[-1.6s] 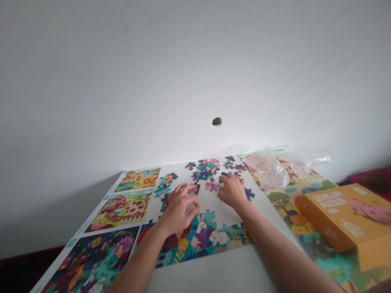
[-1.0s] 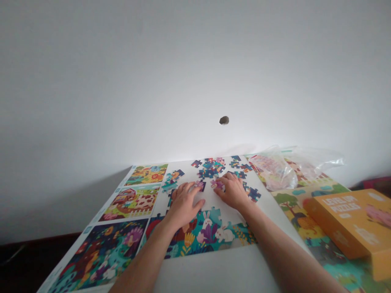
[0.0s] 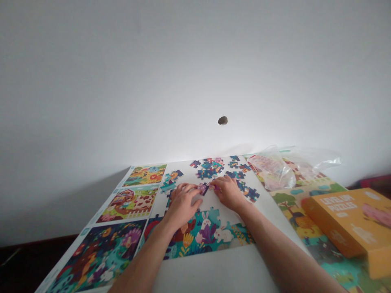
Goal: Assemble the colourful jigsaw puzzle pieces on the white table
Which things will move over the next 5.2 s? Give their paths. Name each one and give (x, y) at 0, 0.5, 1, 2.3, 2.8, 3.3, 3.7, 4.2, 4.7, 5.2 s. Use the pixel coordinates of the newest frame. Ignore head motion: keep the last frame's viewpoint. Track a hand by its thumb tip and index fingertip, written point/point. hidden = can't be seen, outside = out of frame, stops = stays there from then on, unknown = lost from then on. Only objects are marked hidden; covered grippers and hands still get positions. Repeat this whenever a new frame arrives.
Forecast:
teal puzzle piece: (167, 186) (167, 186) (167, 186) (167, 186) (170, 184) (172, 184) (175, 183) (181, 182) (184, 182) (209, 186)
left hand: (199, 199)/(202, 192) (199, 199)/(202, 193) (203, 201)/(207, 193) (212, 215)/(220, 193) (177, 190)/(172, 188) (174, 188)/(168, 182) (174, 187)/(169, 180) (179, 187)/(173, 180) (180, 185)/(177, 183) (203, 199)/(204, 190)
right hand: (217, 189)/(210, 185) (215, 189)/(213, 182) (211, 195)/(212, 183) (211, 196)/(206, 181) (211, 195)/(208, 184) (211, 192)/(207, 186) (210, 194)/(208, 185) (208, 196)/(208, 184) (208, 195)/(208, 184) (211, 186)/(211, 184)

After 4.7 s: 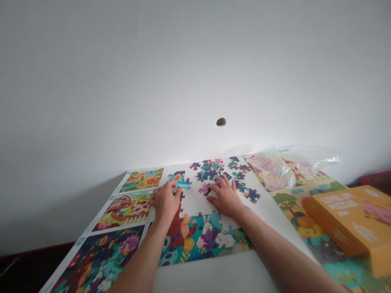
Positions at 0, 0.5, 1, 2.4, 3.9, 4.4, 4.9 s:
teal puzzle piece: (183, 185) (209, 189) (217, 182) (224, 215) stops
left hand: (179, 188)/(177, 186) (204, 202)/(204, 192) (208, 230)/(213, 211) (204, 226)/(214, 218) (204, 226)/(214, 224) stops
right hand: (209, 198)/(208, 187) (211, 188)/(211, 187) (217, 181)/(219, 182) (222, 216)/(225, 211) (223, 220)/(218, 198) (217, 212)/(221, 197) (223, 214)/(228, 204)

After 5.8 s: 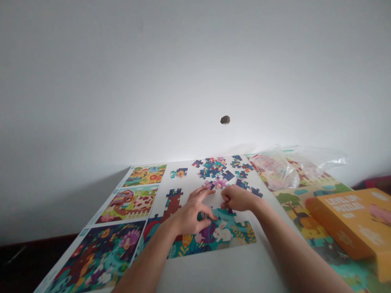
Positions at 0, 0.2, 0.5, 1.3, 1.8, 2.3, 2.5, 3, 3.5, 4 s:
pink flower puzzle piece: (220, 183) (220, 183) (220, 183) (220, 183) (220, 183) (220, 183) (220, 183) (210, 180) (202, 182) (202, 182)
purple and navy puzzle piece: (210, 185) (210, 185) (210, 185) (210, 185) (210, 185) (210, 185) (207, 186) (200, 183) (188, 185) (191, 186)
green and purple puzzle piece: hidden hidden hidden (229, 192) (229, 192) (229, 192) (226, 194) (220, 188) (215, 196) (215, 195)
dark navy puzzle piece: (228, 175) (228, 175) (228, 175) (228, 175) (228, 175) (228, 175) (228, 175) (228, 176) (214, 181) (215, 182)
left hand: (206, 222)/(216, 221) (208, 222)/(216, 222) (207, 222)/(224, 224) (209, 219)/(226, 211) (188, 193)/(181, 187) (202, 197)/(205, 186) (209, 204)/(215, 194) (214, 209)/(216, 196) (189, 186)/(181, 180) (189, 186)/(178, 180)
right hand: (225, 207)/(231, 203) (225, 205)/(230, 202) (225, 205)/(230, 202) (235, 180)/(233, 184) (233, 181)/(234, 178) (239, 182)/(237, 182) (230, 186)/(228, 184) (229, 179)/(234, 170) (215, 188)/(213, 177) (224, 182)/(231, 171)

